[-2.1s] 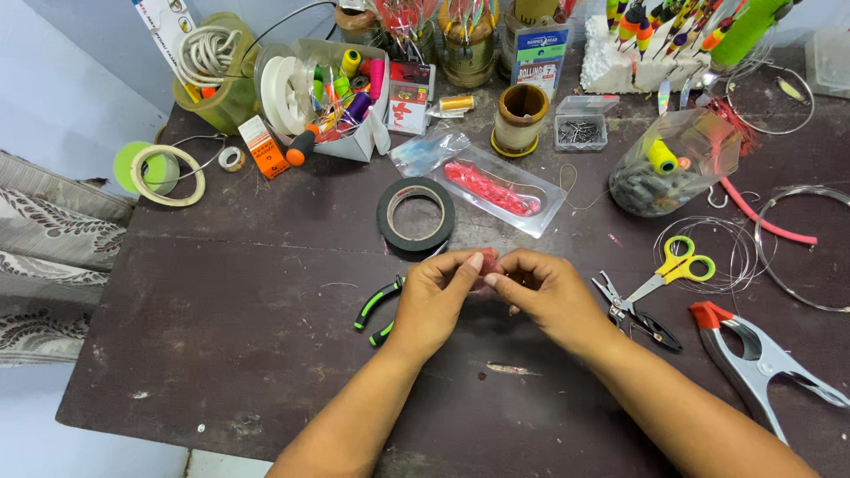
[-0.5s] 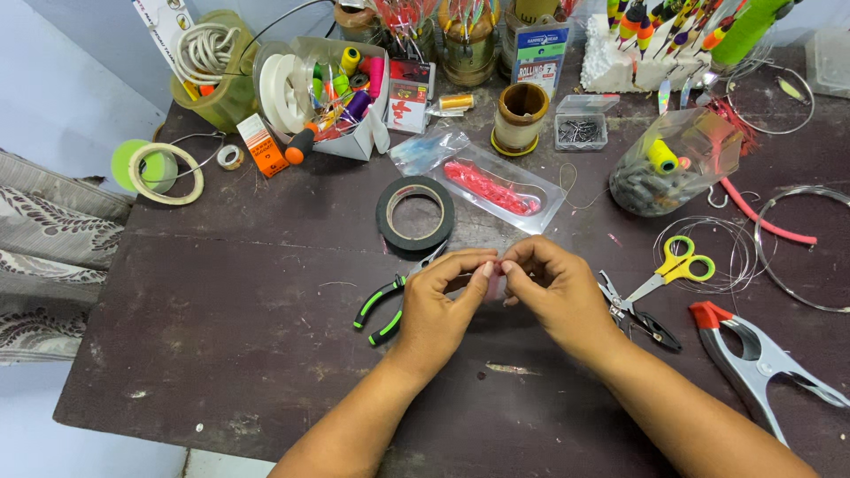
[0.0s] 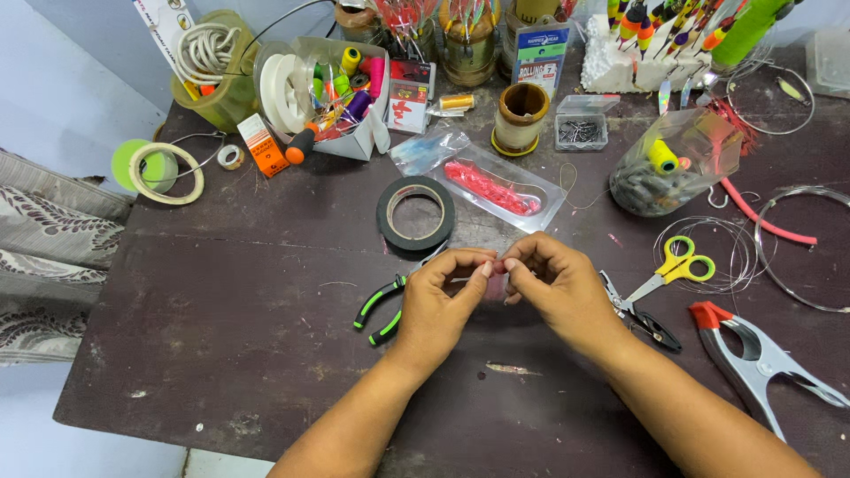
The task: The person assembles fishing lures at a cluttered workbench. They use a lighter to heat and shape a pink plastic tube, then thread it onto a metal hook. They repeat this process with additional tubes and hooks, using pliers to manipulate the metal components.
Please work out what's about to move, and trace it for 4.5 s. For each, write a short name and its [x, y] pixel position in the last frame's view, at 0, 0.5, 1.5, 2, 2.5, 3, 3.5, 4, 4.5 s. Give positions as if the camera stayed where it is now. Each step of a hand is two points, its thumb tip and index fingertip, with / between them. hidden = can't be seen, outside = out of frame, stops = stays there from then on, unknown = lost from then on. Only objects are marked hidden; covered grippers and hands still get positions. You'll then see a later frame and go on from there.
pink translucent plastic strip: [497, 279] [497, 275] [493, 271] [491, 263] [493, 263] [487, 267] [500, 263] [498, 268] [495, 272]
left hand: [490, 265]/[495, 263] [489, 270]/[501, 260] [493, 276]/[481, 248] [490, 270]/[476, 247] [490, 273]/[483, 240] [488, 267]/[475, 239] [494, 269]/[489, 249] [489, 269]/[480, 235] [486, 266]/[482, 236]

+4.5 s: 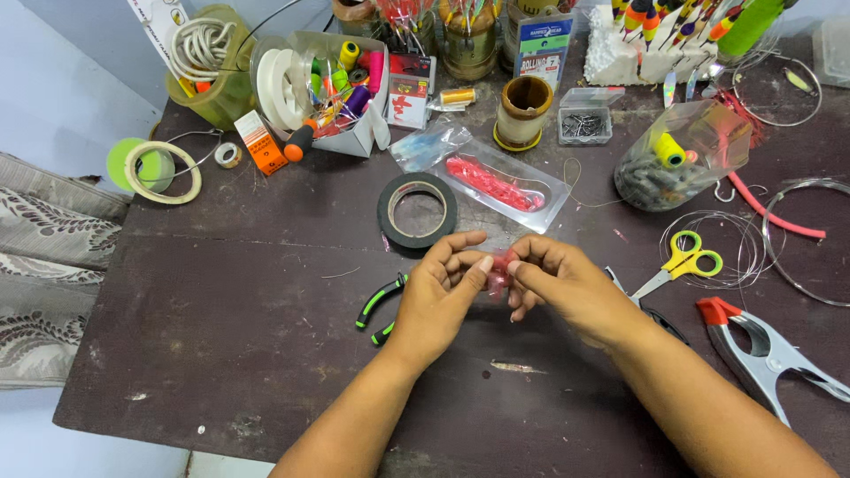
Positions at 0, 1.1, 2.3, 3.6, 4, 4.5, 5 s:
pink translucent plastic strip: [499, 271] [499, 268] [493, 277] [508, 282] [519, 277] [524, 263] [521, 259]
left hand: [490, 265]/[486, 234] [494, 268]/[485, 238] [489, 255]/[492, 250] [503, 272]/[507, 269] [559, 362]/[523, 350] unknown
right hand: [505, 268]/[499, 273] [510, 265]/[499, 255] [498, 279]/[495, 254] [510, 265]/[508, 263] [522, 261]/[521, 259] [519, 246]/[517, 244] [524, 236]/[524, 241]

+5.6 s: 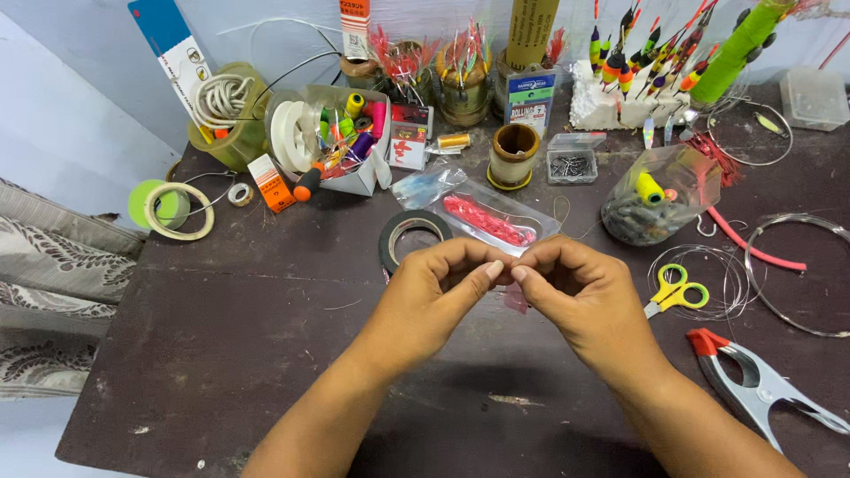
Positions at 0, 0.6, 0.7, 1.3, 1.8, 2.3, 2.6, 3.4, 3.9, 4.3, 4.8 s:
pink translucent plastic strip: [515, 291] [518, 298] [518, 298] [506, 284] [516, 259] [744, 202] [724, 218] [677, 238] [549, 280] [519, 288] [526, 312]
thin pink plastic strand: hidden hidden hidden hidden [485, 244] [485, 271] hidden hidden hidden hidden hidden
left hand: [500, 270]/[514, 267] [505, 272]/[514, 266] [509, 271]/[515, 261] [511, 274]/[514, 263] [476, 230]/[486, 229] [483, 266]/[483, 272] [487, 320]/[487, 321] [496, 324]/[494, 326] [545, 304]/[545, 284] [518, 299]/[522, 307] [520, 301]/[522, 295]
right hand: [515, 273]/[514, 278] [514, 271]/[515, 278] [510, 272]/[511, 275] [510, 273]/[509, 272] [546, 247]/[547, 248] [794, 175]/[778, 178] [781, 193]/[775, 199] [723, 214]/[731, 211] [553, 267]/[557, 264] [523, 285]/[516, 262] [515, 285]/[519, 282]

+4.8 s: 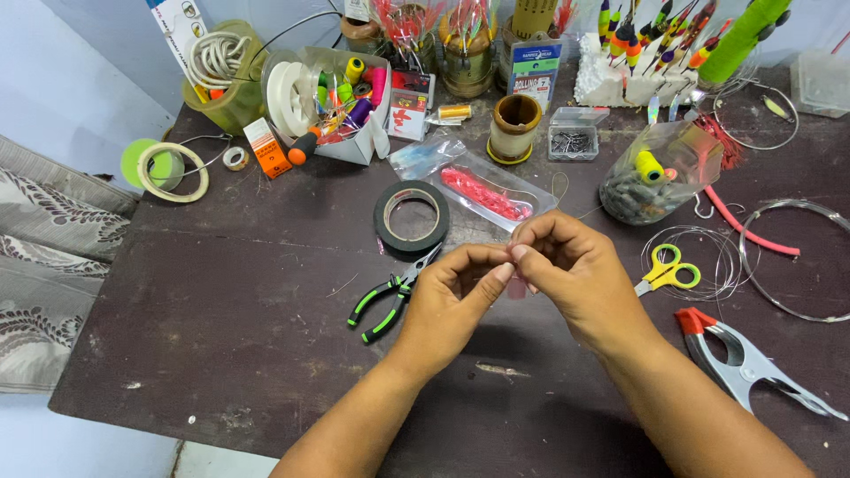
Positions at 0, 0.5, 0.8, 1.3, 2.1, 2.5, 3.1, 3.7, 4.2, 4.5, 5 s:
pink translucent plastic strip: [517, 279] [506, 282] [506, 284] [503, 285] [568, 228] [679, 190] [670, 196] [674, 199] [573, 234] [518, 251] [501, 258]
left hand: [511, 268]/[514, 263] [493, 261]/[500, 253] [493, 265]/[497, 255] [494, 266]/[495, 263] [445, 233]/[457, 226] [461, 254]/[461, 260] [480, 290]/[478, 294] [484, 297]/[474, 297] [512, 259]/[510, 254] [521, 272]/[522, 259] [506, 269]/[507, 272]
right hand: [507, 252]/[512, 249] [492, 261]/[496, 264] [490, 264]/[494, 264] [490, 266]/[493, 268] [591, 204]/[602, 202] [717, 164]/[730, 161] [710, 176]/[722, 167] [720, 174]/[728, 170] [588, 209]/[598, 207] [522, 246]/[525, 245] [512, 254]/[504, 238]

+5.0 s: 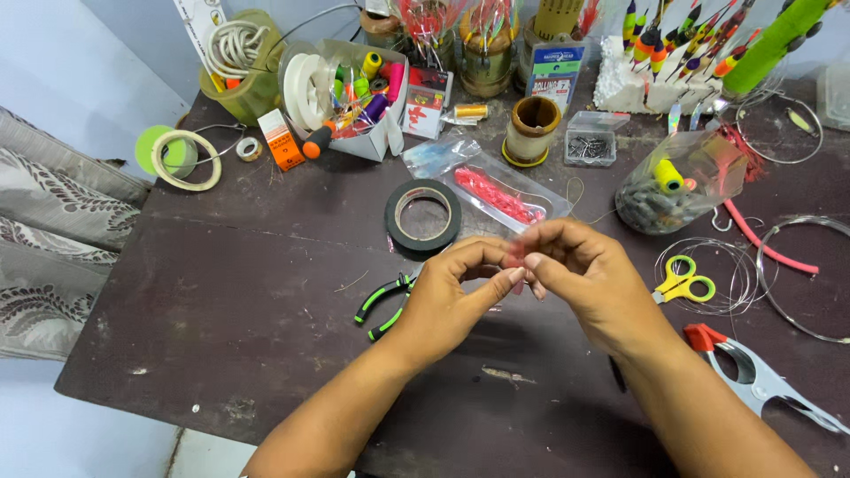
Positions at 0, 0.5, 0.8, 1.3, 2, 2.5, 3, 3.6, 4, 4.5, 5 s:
pink translucent plastic strip: [515, 262] [524, 282] [515, 279] [512, 281] [504, 270] [568, 231] [700, 195] [695, 202] [677, 209] [563, 247] [540, 277]
left hand: [521, 273]/[522, 276] [523, 281]/[524, 270] [501, 262]/[507, 257] [501, 267]/[504, 263] [495, 270]/[495, 270] [475, 240]/[481, 240] [472, 272]/[473, 273] [495, 297]/[488, 294] [489, 297]/[482, 296] [515, 237]/[527, 228] [530, 274]/[539, 275]
right hand: [526, 258]/[518, 242] [515, 263]/[515, 261] [511, 266]/[511, 266] [506, 268]/[506, 268] [501, 272]/[500, 273] [592, 218]/[596, 215] [747, 172]/[759, 172] [740, 180]/[751, 181] [718, 188]/[730, 187] [581, 228]/[577, 225] [551, 257]/[544, 256]

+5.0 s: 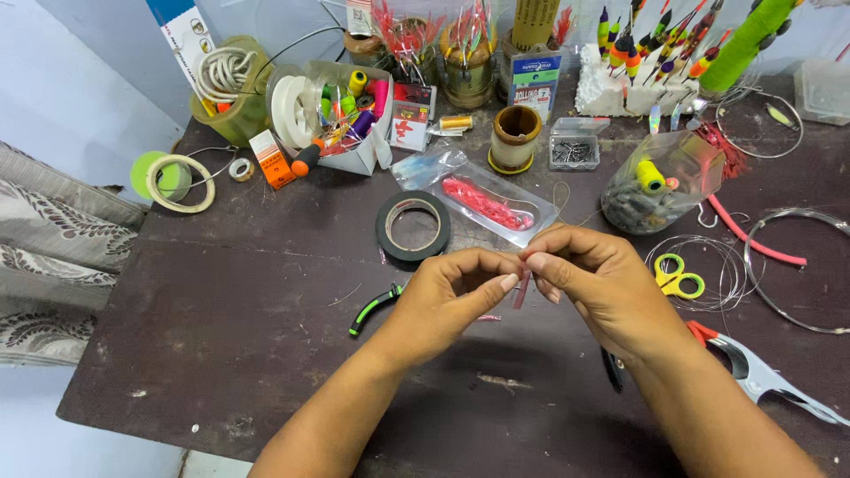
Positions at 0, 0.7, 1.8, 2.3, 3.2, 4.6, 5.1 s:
pink translucent plastic strip: [523, 283] [511, 257] [538, 252] [630, 213] [673, 205] [569, 233] [544, 247]
left hand: [513, 280]/[522, 281] [500, 276]/[507, 276] [482, 252]/[489, 245] [460, 283]/[461, 279] [459, 306]/[453, 309] unknown
right hand: [533, 262]/[527, 262] [526, 261]/[515, 236] [538, 247]/[538, 243] [635, 210]/[639, 203] [682, 199]/[696, 198] [578, 225]/[581, 224] [552, 243]/[551, 242]

